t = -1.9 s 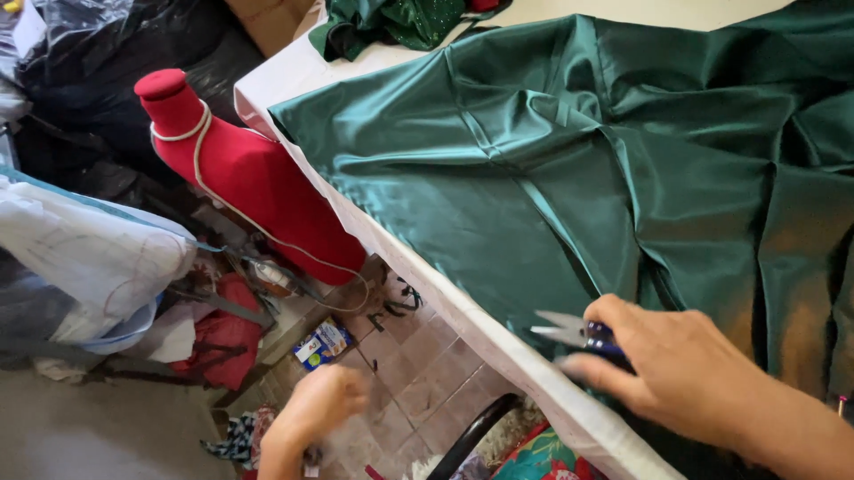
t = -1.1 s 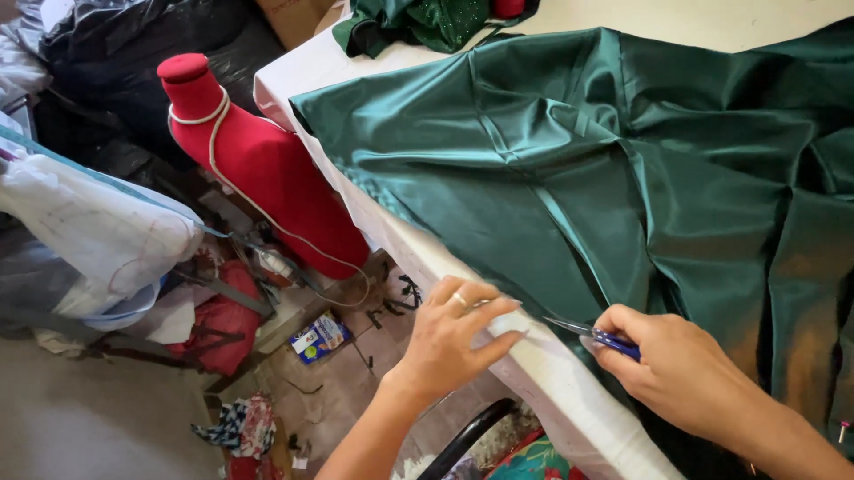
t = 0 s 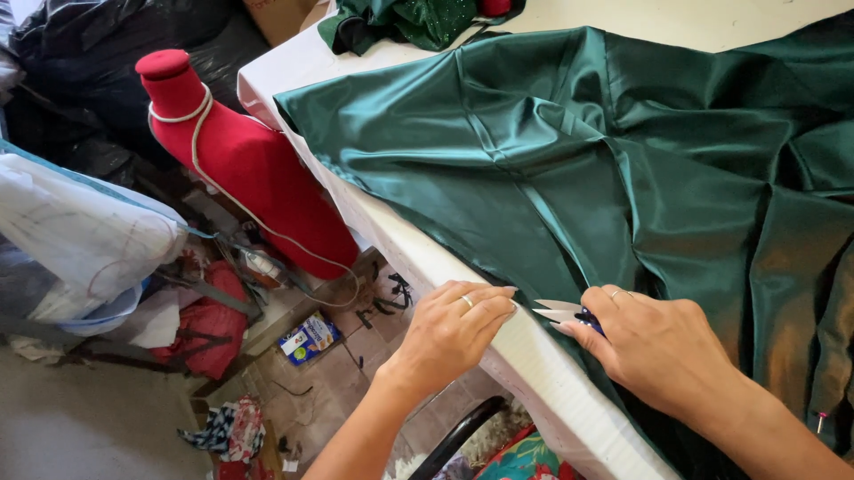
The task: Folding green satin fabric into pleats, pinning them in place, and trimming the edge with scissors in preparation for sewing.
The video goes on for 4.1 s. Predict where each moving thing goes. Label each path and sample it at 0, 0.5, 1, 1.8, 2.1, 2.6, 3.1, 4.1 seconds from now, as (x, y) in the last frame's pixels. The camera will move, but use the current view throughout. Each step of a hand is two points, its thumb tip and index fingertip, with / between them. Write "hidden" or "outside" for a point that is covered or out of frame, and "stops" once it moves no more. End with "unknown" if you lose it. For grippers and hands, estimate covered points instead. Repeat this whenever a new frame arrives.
small blue-handled thread snips: (574, 315) (572, 315) (573, 317) (581, 307) (563, 305) (549, 300) (545, 298) (591, 279)
left hand: (503, 309)/(509, 309) (509, 313)/(511, 306) (496, 308)/(504, 302) (506, 315)/(489, 304) (494, 296)/(496, 296) (496, 298)/(498, 296) (488, 301)/(495, 303) (394, 317)/(396, 315)
right hand: (568, 331)/(600, 319) (566, 330)/(601, 323) (566, 326)/(600, 326) (574, 322)/(606, 319) (556, 326)/(591, 312) (542, 314)/(578, 305) (538, 311)/(572, 304) (595, 276)/(596, 316)

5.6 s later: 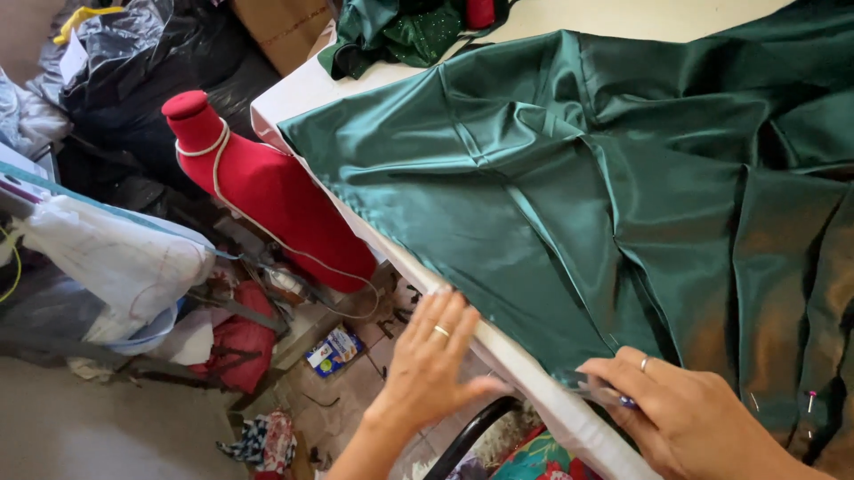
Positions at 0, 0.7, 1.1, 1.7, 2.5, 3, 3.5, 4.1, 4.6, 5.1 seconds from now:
small blue-handled thread snips: (608, 393) (644, 344) (611, 402) (552, 331) (505, 304) (504, 304) (515, 316) (509, 306) (519, 320) (533, 331)
left hand: (509, 391)/(478, 314) (574, 436)/(581, 382) (515, 382)/(495, 301) (532, 334)/(469, 270) (543, 353)/(453, 267) (543, 353)/(452, 267) (543, 354)/(452, 267) stops
right hand: (608, 405)/(589, 370) (624, 352)/(630, 396) (606, 412)/(596, 401) (568, 340)/(550, 331) (524, 293)/(515, 303) (526, 291)/(512, 303) (533, 305)/(527, 316) (530, 296)/(522, 307) (543, 308)/(532, 319) (548, 313)/(539, 324)

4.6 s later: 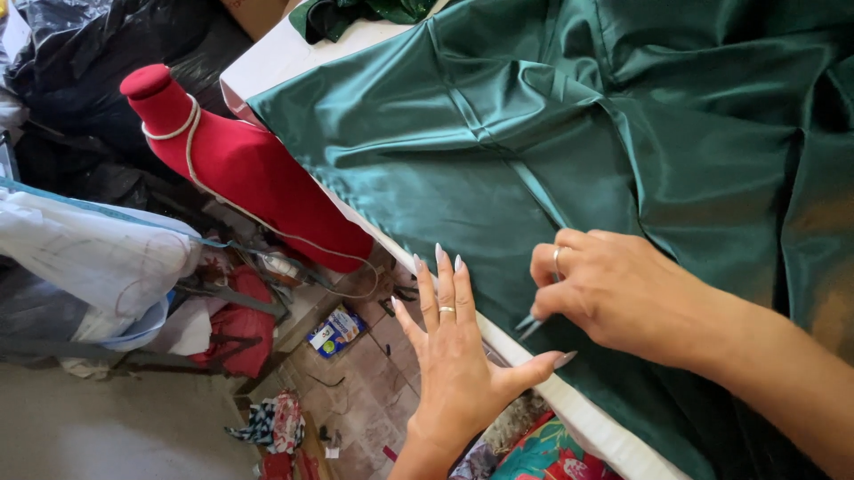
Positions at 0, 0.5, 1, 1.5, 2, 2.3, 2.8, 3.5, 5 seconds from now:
small blue-handled thread snips: (535, 320) (551, 332) (529, 313) (539, 326) (565, 346) (535, 323) (561, 346) hidden hidden
left hand: (565, 360)/(457, 262) (567, 365)/(456, 262) (567, 364)/(455, 261) (568, 365)/(456, 263) (569, 373)/(457, 264) (571, 370)/(456, 266) (554, 377)/(444, 258) outside/(612, 447) (583, 456)/(571, 363)
right hand: (562, 306)/(550, 318) (568, 311)/(559, 324) (567, 304)/(543, 314) (569, 317)/(556, 328) (584, 335)/(576, 343) (570, 313)/(550, 323) (587, 334)/(572, 344) outside outside

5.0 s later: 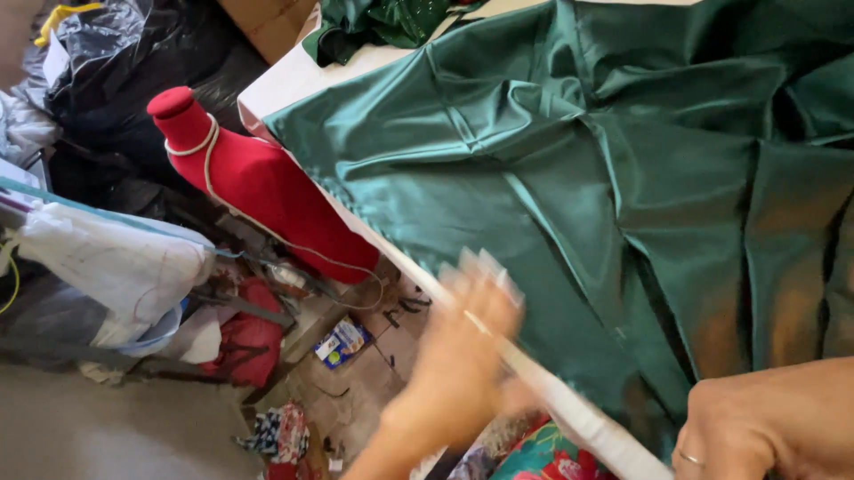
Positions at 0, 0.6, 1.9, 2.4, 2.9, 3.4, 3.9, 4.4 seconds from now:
small blue-handled thread snips: hidden (558, 316) (516, 319) (518, 329) (517, 316) (520, 326) (519, 325) (533, 283)
left hand: (552, 430)/(548, 352) (544, 347)/(464, 273) (545, 354)/(456, 274) stops
right hand: outside/(752, 460) (555, 326)/(554, 321) (523, 315)/(539, 323) (534, 324)/(545, 333) (538, 312)/(549, 328) (529, 321)/(550, 334) (530, 320)/(550, 334) (546, 298)/(558, 287)

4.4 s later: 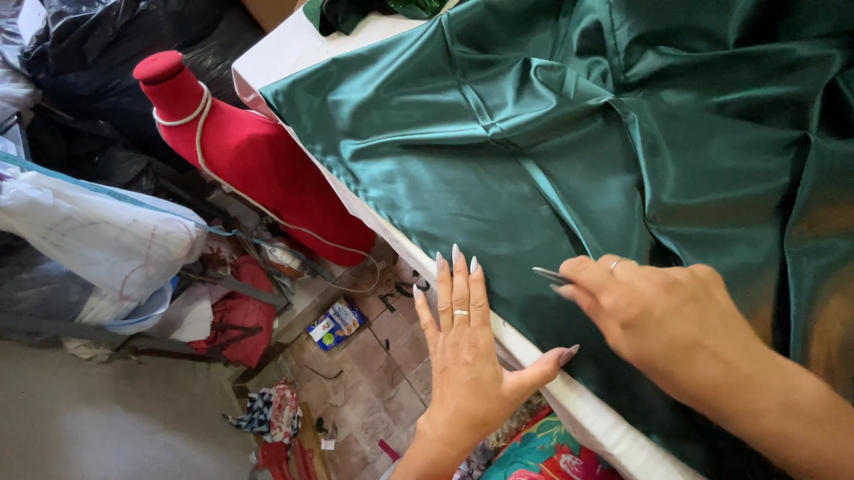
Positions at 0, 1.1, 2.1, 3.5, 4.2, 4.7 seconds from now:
small blue-handled thread snips: (556, 277) (598, 341) (596, 346) (557, 308) stops
left hand: (567, 353)/(475, 264) (454, 341)/(430, 374) (509, 325)/(519, 337) (504, 332)/(505, 332) stops
right hand: (571, 294)/(583, 283) (581, 368)/(626, 375) (610, 377)/(633, 383) (554, 325)/(580, 307) (558, 323)/(580, 308) (556, 325)/(587, 316)

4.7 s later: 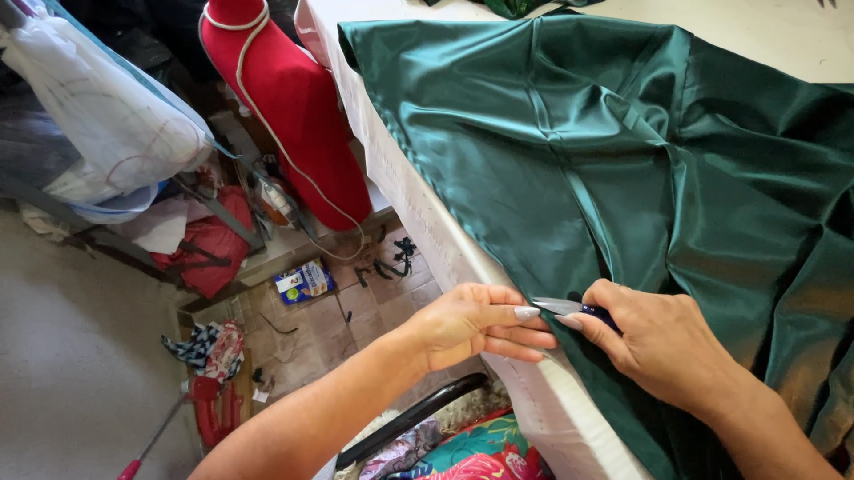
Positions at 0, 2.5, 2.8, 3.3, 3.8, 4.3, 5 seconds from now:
small blue-handled thread snips: (578, 309) outside (681, 421) (594, 352) (629, 389) (630, 387) (638, 389)
left hand: (532, 316)/(531, 316) outside (617, 400)/(612, 351) (637, 425)/(563, 289) (605, 470)/(575, 299) (566, 430)/(570, 305) (567, 428)/(568, 306)
right hand: (572, 321)/(599, 322) outside (674, 449)/(696, 414) (620, 347)/(607, 350) (648, 384)/(631, 384) (664, 394)/(630, 386) (684, 399)/(646, 388)

